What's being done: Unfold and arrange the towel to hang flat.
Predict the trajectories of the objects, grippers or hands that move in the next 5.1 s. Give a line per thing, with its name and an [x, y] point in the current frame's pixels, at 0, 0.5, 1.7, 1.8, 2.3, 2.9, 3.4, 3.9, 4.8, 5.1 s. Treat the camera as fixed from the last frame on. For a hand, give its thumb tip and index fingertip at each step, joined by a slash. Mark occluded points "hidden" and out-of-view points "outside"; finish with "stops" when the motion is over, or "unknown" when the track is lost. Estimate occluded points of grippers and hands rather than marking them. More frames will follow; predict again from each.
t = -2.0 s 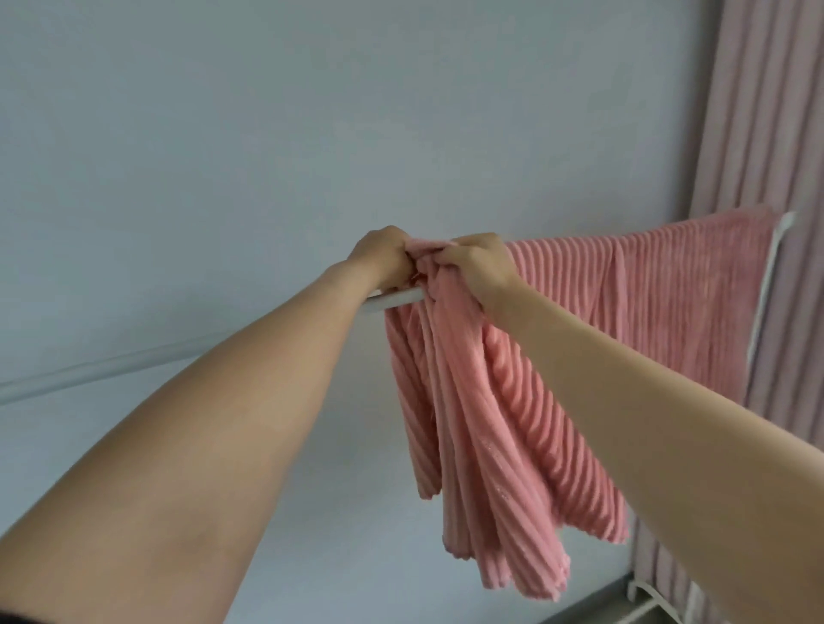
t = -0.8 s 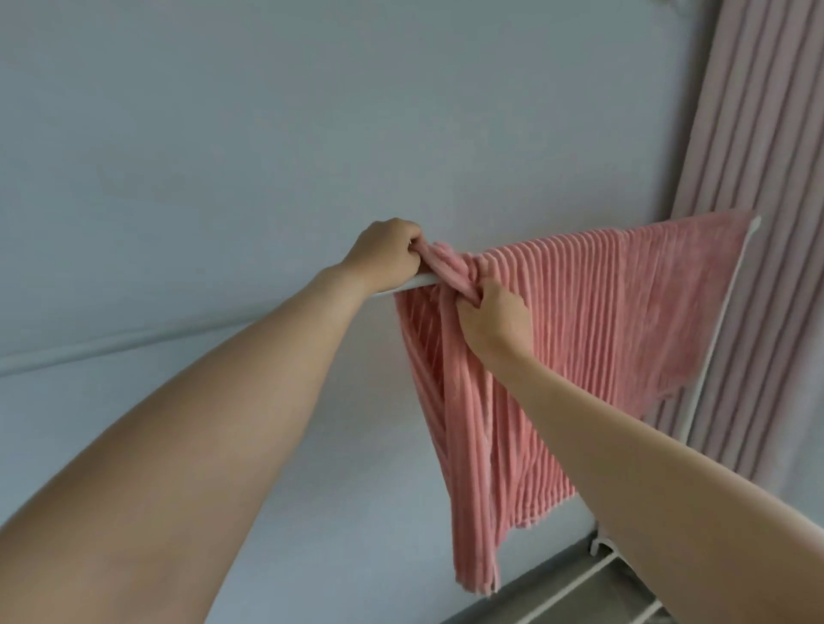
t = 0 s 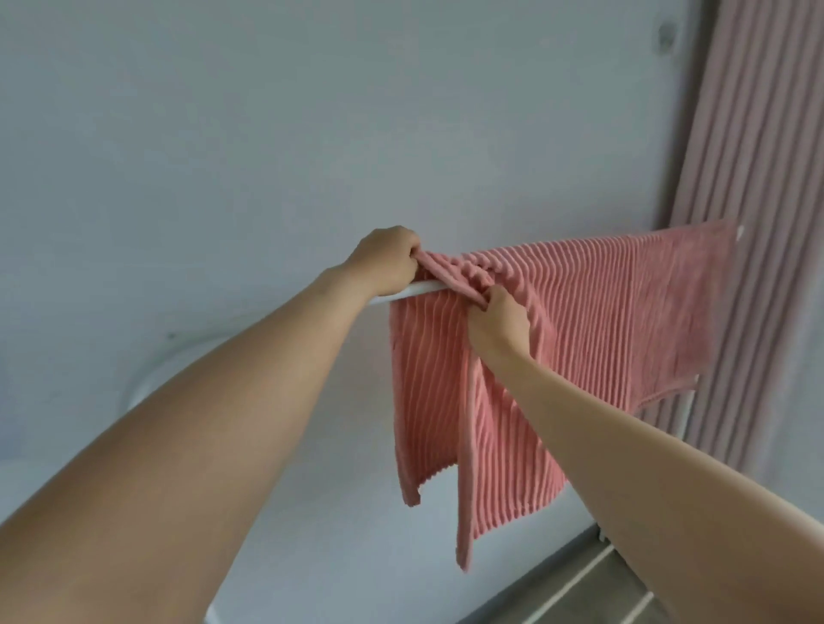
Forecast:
pink ribbed towel: [566, 335] [542, 341] [495, 461] [480, 448] [524, 371] [510, 333] [506, 385] [513, 377] [503, 375] [502, 376]
left hand: [405, 256]/[410, 264] [336, 281]/[334, 288] [169, 312]/[188, 310] [151, 300]/[167, 301] [109, 338]/[118, 347] [100, 373]/[115, 387] [173, 467]/[209, 447] [201, 525]/[226, 543] [178, 577]/[184, 598] [168, 601]/[166, 619]
right hand: [481, 307]/[478, 303] [421, 304]/[419, 304] [181, 311]/[178, 315] [178, 321]/[187, 318] [176, 368]/[170, 380] [131, 398]/[138, 432] [189, 534]/[205, 533] [235, 578]/[227, 569] [213, 596]/[195, 609] outside

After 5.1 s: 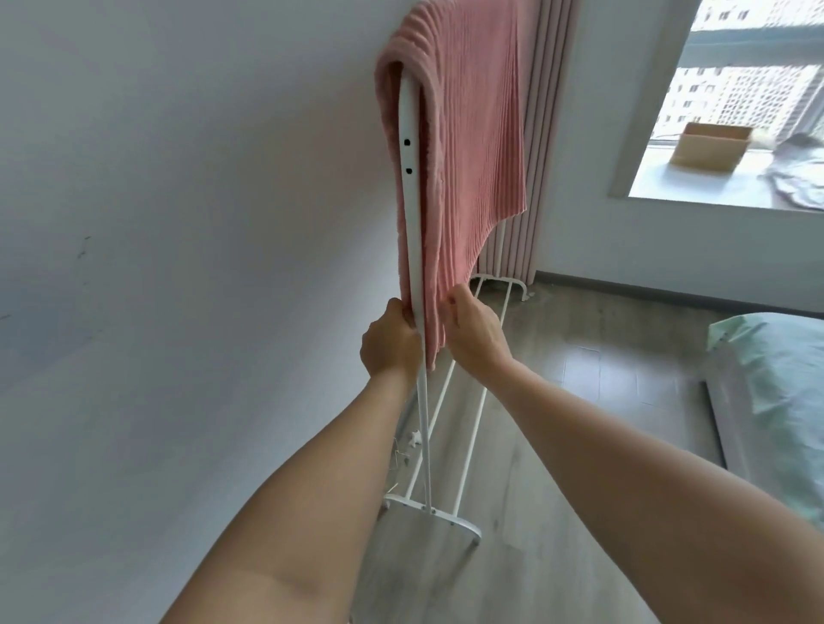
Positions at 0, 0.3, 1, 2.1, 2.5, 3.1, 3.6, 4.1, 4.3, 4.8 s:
pink ribbed towel: [466, 129] [454, 138] [437, 125] [437, 125] [437, 125] [443, 134] [440, 124] [444, 131] [442, 131] [453, 118]
left hand: [409, 311]/[409, 326] [460, 334]/[458, 346] [672, 248]/[663, 253] [553, 82]/[544, 89] [538, 22]/[537, 24] outside [511, 2]/outside outside [512, 3]/outside outside
right hand: [449, 298]/[451, 313] [548, 306]/[550, 315] [728, 240]/[730, 247] [556, 88]/[554, 94] outside/[538, 5] outside outside outside outside outside

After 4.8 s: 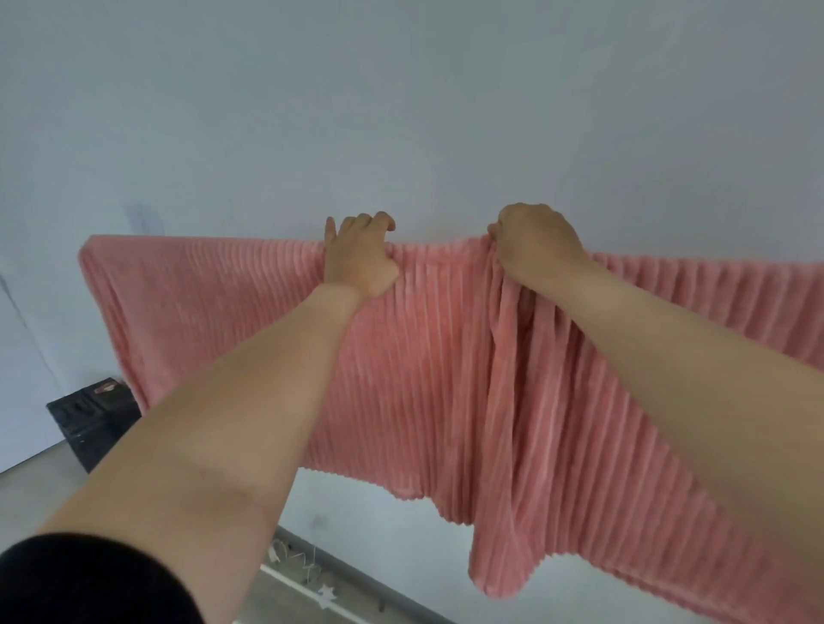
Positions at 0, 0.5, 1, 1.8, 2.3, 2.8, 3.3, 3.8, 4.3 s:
pink ribbed towel: [438, 373] [456, 303] [533, 326] [561, 316] [550, 327] [522, 368] [551, 355] [558, 377] [555, 362]
left hand: [379, 262]/[390, 229] [701, 234]/[670, 265] outside outside outside outside outside outside/[784, 612] [729, 611]/[741, 603]
right hand: [505, 226]/[513, 241] [754, 211]/[746, 242] outside outside outside outside outside outside outside/[823, 623]

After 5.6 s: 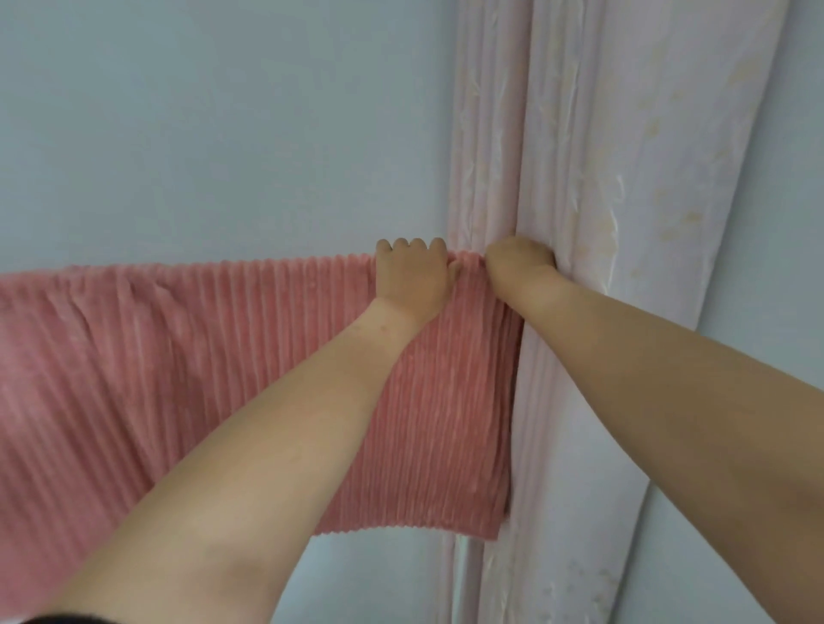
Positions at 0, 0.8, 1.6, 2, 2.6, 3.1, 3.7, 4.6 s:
pink ribbed towel: [206, 354] [164, 363] [164, 363] [164, 363] [164, 363] [164, 363] outside outside
left hand: [452, 260]/[424, 266] [13, 583]/[10, 553] unknown
right hand: [509, 259]/[503, 258] [162, 514]/[189, 481] outside outside outside outside outside outside

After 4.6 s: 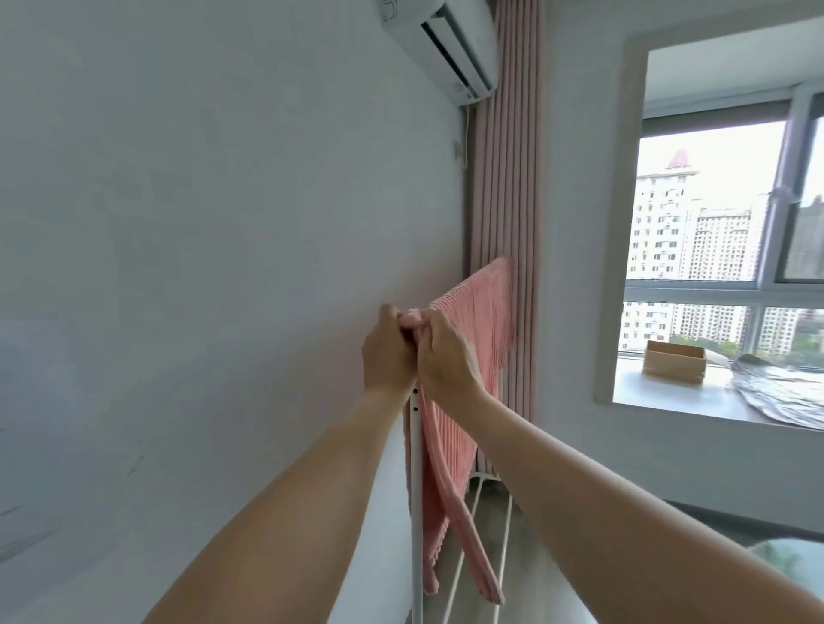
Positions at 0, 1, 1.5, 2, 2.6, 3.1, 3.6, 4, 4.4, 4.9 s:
pink ribbed towel: [476, 335] [456, 362] [453, 370] [448, 367] [444, 391] [449, 405] [451, 404] [454, 400] [440, 400] [515, 324]
left hand: [411, 322]/[408, 324] [395, 391]/[384, 377] [382, 406]/[386, 414] [413, 412]/[409, 426] [393, 454]/[391, 450] [379, 453]/[379, 459] [394, 501]/[396, 506] [431, 378]/[385, 350] [375, 352]/[374, 346] [428, 339]/[419, 333]
right hand: [424, 321]/[411, 331] [426, 408]/[437, 404] [439, 410]/[437, 418] [432, 408]/[427, 422] [419, 479]/[427, 491] [433, 527]/[428, 547] [432, 540]/[433, 561] [451, 457]/[451, 496] [460, 368]/[452, 351] [446, 326]/[431, 296]

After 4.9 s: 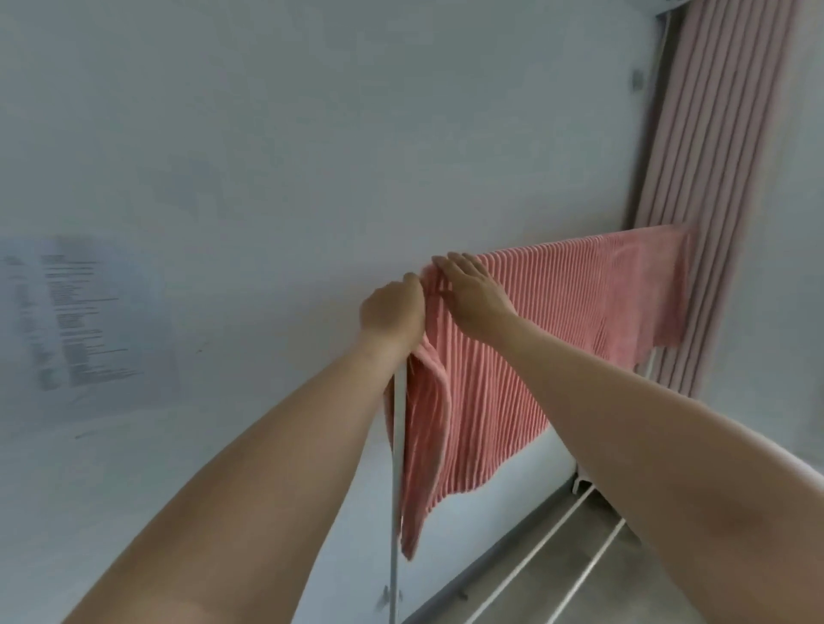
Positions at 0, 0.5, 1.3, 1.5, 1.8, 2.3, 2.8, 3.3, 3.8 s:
pink ribbed towel: [534, 302] [541, 341] [593, 310] [617, 303] [630, 301] [655, 290] [631, 260] [644, 256] [676, 269]
left hand: [407, 298]/[407, 291] [505, 266]/[494, 242] [587, 250]/[580, 242] [604, 248]/[597, 241] [625, 248]/[618, 239] [666, 230]/[661, 226] [688, 227]/[680, 223] [686, 228]/[679, 224] [685, 228]/[673, 229]
right hand: [448, 289]/[440, 254] [514, 271]/[515, 234] [586, 252]/[585, 247] [610, 248]/[607, 239] [628, 243]/[623, 238] [668, 233]/[663, 234] [691, 234]/[691, 233] [691, 225]/[679, 227] [691, 215]/[681, 219]

